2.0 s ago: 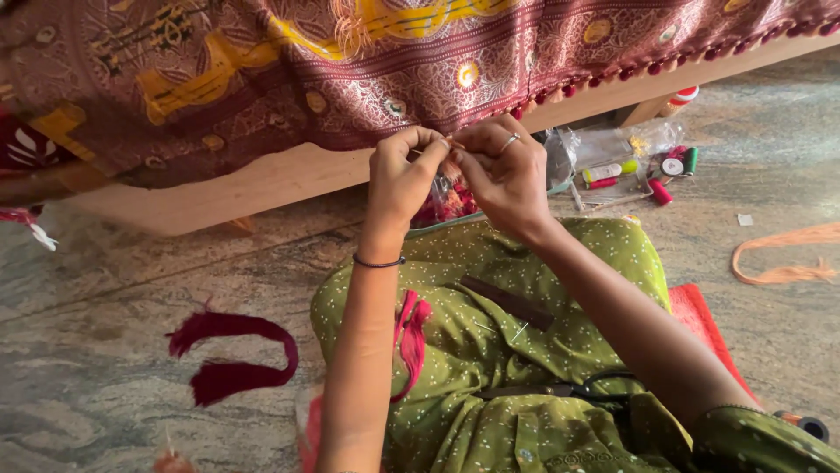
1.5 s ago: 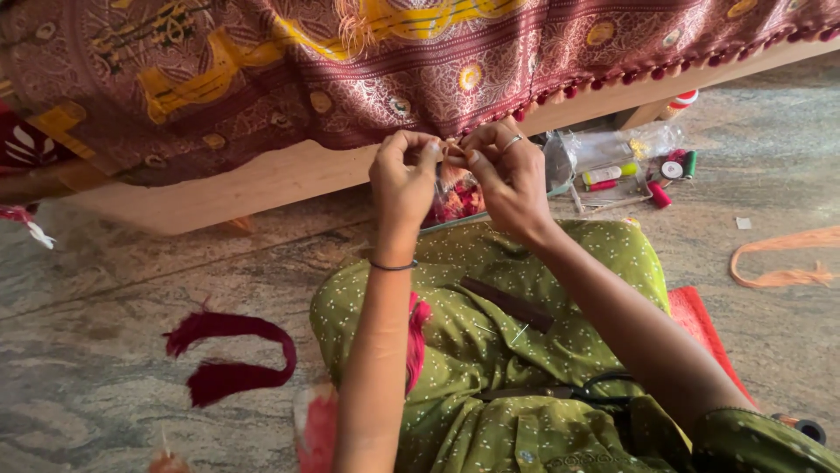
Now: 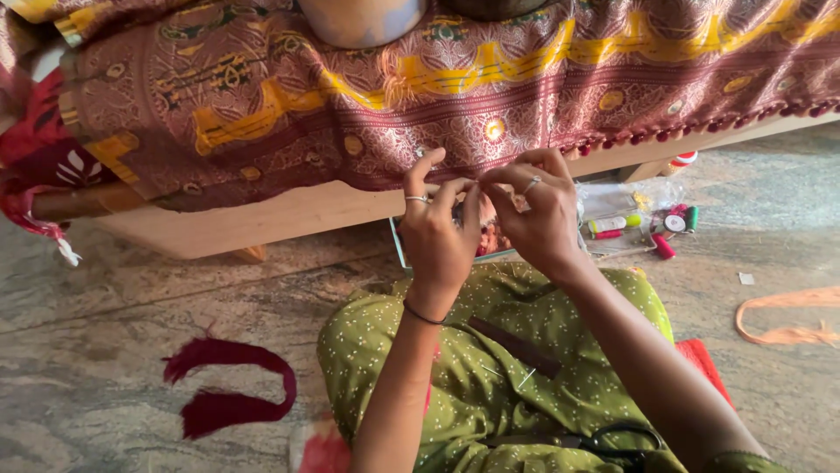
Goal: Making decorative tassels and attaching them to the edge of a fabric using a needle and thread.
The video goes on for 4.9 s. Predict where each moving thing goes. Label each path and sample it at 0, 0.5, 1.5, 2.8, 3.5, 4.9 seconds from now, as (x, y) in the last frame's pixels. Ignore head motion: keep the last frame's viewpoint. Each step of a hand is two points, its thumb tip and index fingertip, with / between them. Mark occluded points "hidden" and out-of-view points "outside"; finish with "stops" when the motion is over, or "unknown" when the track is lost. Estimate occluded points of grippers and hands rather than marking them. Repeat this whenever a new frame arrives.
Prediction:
black-handled scissors: (577, 443) (577, 443) (577, 443) (609, 451) (609, 302) (620, 274)
left hand: (477, 189)/(469, 184) (468, 187)/(462, 187) (486, 182)/(489, 207) (478, 204)/(473, 206) (456, 192)/(467, 191) (479, 189)/(484, 206)
right hand: (489, 187)/(487, 174) (493, 192)/(491, 183) (518, 162)/(511, 168) outside/(631, 466) (622, 345)/(631, 353) (629, 311)/(646, 323)

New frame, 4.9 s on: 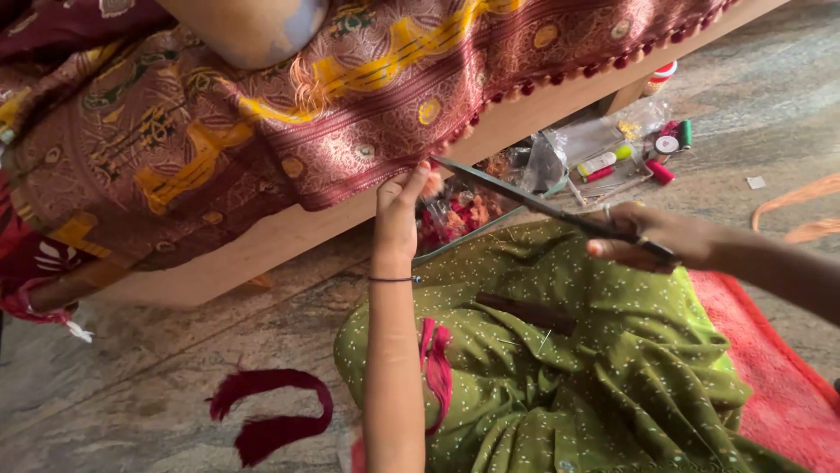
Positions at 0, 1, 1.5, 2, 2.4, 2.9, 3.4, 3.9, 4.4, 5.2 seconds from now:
black-handled scissors: (567, 219) (548, 148) (561, 143) (542, 152) (528, 152) (542, 151) (617, 283) (591, 402) (590, 392) (579, 393)
left hand: (423, 168)/(433, 183) (420, 188)/(432, 179) (416, 168)/(434, 187) (427, 188)/(441, 184) (429, 189)/(435, 180) (435, 181)/(444, 184) (420, 204)/(429, 203) (432, 207)/(430, 203) (416, 189)/(417, 182) (419, 187)/(423, 185)
right hand: (593, 251)/(617, 258) (585, 195)/(600, 156) (596, 198)/(619, 156) (579, 201)/(600, 161) (567, 195)/(588, 158) (583, 193)/(602, 154) (635, 316)/(642, 304) (638, 430)/(634, 409) (618, 371)/(617, 360) (462, 168)/(453, 171)

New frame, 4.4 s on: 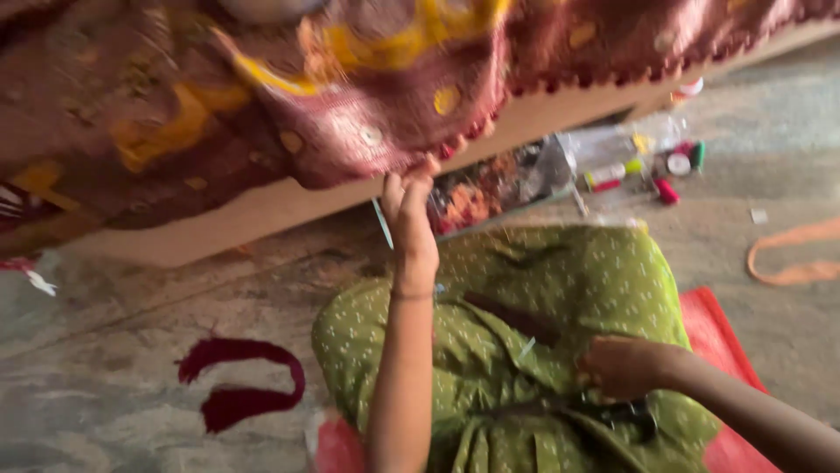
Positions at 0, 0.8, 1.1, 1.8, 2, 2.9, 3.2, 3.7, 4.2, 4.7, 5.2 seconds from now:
peach thread tassel: (430, 166) (431, 171) (435, 172) (426, 174) (448, 151) stops
left hand: (423, 176)/(425, 169) (426, 175)/(431, 173) (432, 175)/(435, 171) (398, 171)/(415, 169) (402, 170)/(419, 161) (422, 167)/(435, 163) (417, 174)/(421, 172) (408, 174)/(411, 163) (376, 172)/(431, 152) (414, 252)/(438, 249) (447, 312)/(438, 298)
right hand: (598, 388)/(599, 377) (473, 162)/(463, 163) (461, 164)/(453, 163) (441, 183)/(435, 184) (453, 194)/(449, 195) (448, 170)/(444, 167) (454, 165)/(450, 162) (432, 163)/(428, 154) (505, 208)/(499, 204) (684, 309)/(680, 307) (711, 330)/(707, 328)

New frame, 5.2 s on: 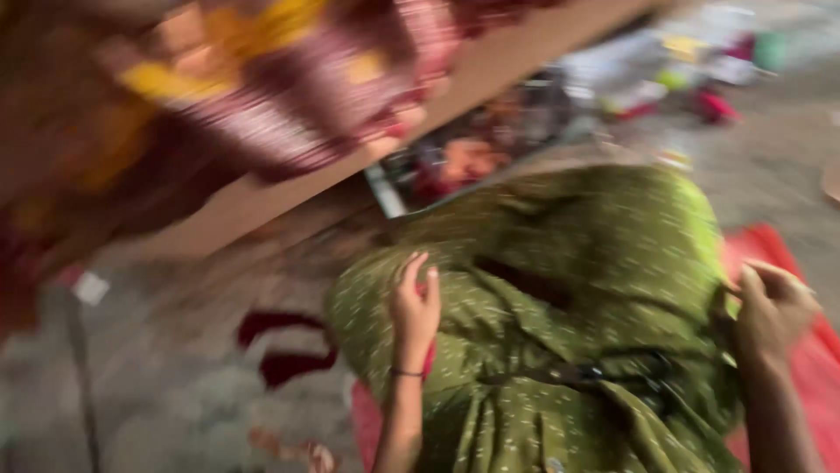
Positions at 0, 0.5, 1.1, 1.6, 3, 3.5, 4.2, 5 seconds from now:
dark brown comb: (522, 282) (522, 282) (522, 282) (522, 282) (730, 170) (710, 198) (743, 134) (731, 134)
pink thread bundle with needle: (429, 355) (429, 355) (399, 266) (485, 235) (652, 182) (651, 189) (657, 189) (660, 190)
left hand: (431, 270)/(423, 255) (313, 252)/(303, 234) (352, 264)/(367, 249) (457, 231)/(464, 220) (595, 208)/(601, 210) (586, 212)/(592, 214) (592, 222)/(598, 226) (591, 221)/(598, 225)
right hand: (747, 271)/(742, 268) (493, 222)/(491, 215) (427, 318)/(409, 313) (499, 218)/(497, 211) (724, 202)/(723, 202) (721, 210)/(717, 199) (721, 169)/(724, 162) (706, 165)/(716, 152)

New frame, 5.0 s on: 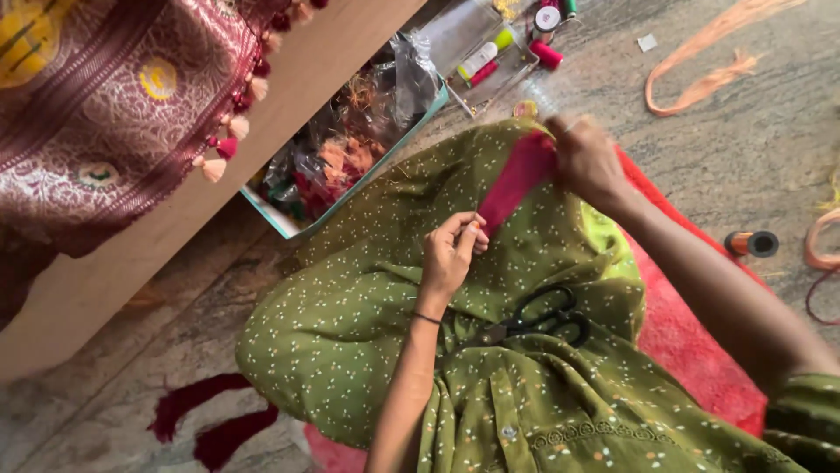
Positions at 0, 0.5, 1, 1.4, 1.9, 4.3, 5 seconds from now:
dark brown comb: (551, 116) (531, 153) (536, 147) (521, 191) (513, 213) (338, 432) (338, 432)
pink thread bundle with needle: (516, 180) (509, 181) (513, 180) (506, 190) (510, 185) (393, 260) (329, 231)
right hand: (548, 143)/(552, 130) (554, 154)/(544, 139) (547, 160)/(545, 143) (544, 190)/(523, 177) (546, 210)/(520, 197) (368, 248)/(361, 243) (275, 196)/(269, 192)

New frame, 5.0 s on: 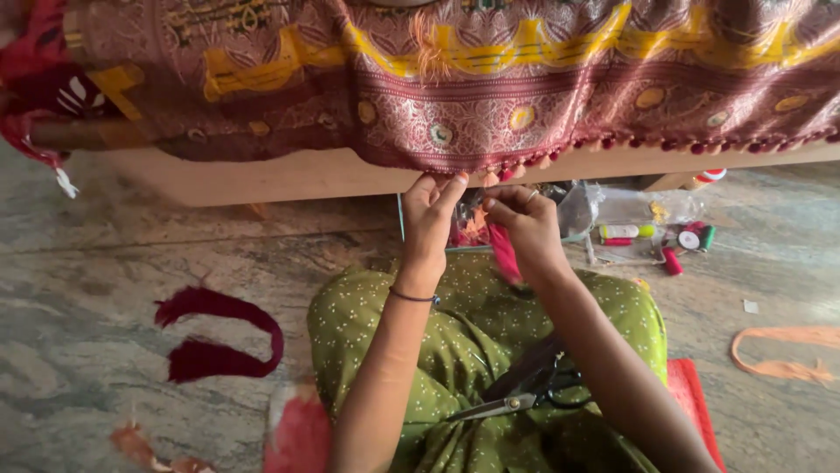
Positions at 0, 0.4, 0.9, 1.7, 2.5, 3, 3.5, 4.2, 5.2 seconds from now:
pink thread bundle with needle: (503, 247) (489, 227) (493, 234) (485, 232) (487, 237) (490, 251) (489, 221) (486, 225) (487, 210)
left hand: (462, 173)/(452, 192) (471, 173)/(483, 177) (466, 176)/(467, 188) (463, 175)/(468, 189) (461, 180)/(464, 191) (468, 178)/(461, 201) (475, 179)/(481, 172) (472, 183)/(484, 173) (475, 187)/(487, 186)
right hand: (490, 200)/(486, 194) (488, 198)/(487, 191) (487, 196)/(484, 188) (482, 195)/(480, 194) (480, 196)/(478, 190) (485, 200)/(485, 195) (498, 174)/(502, 162) (483, 164)/(480, 149) (485, 145)/(479, 141)

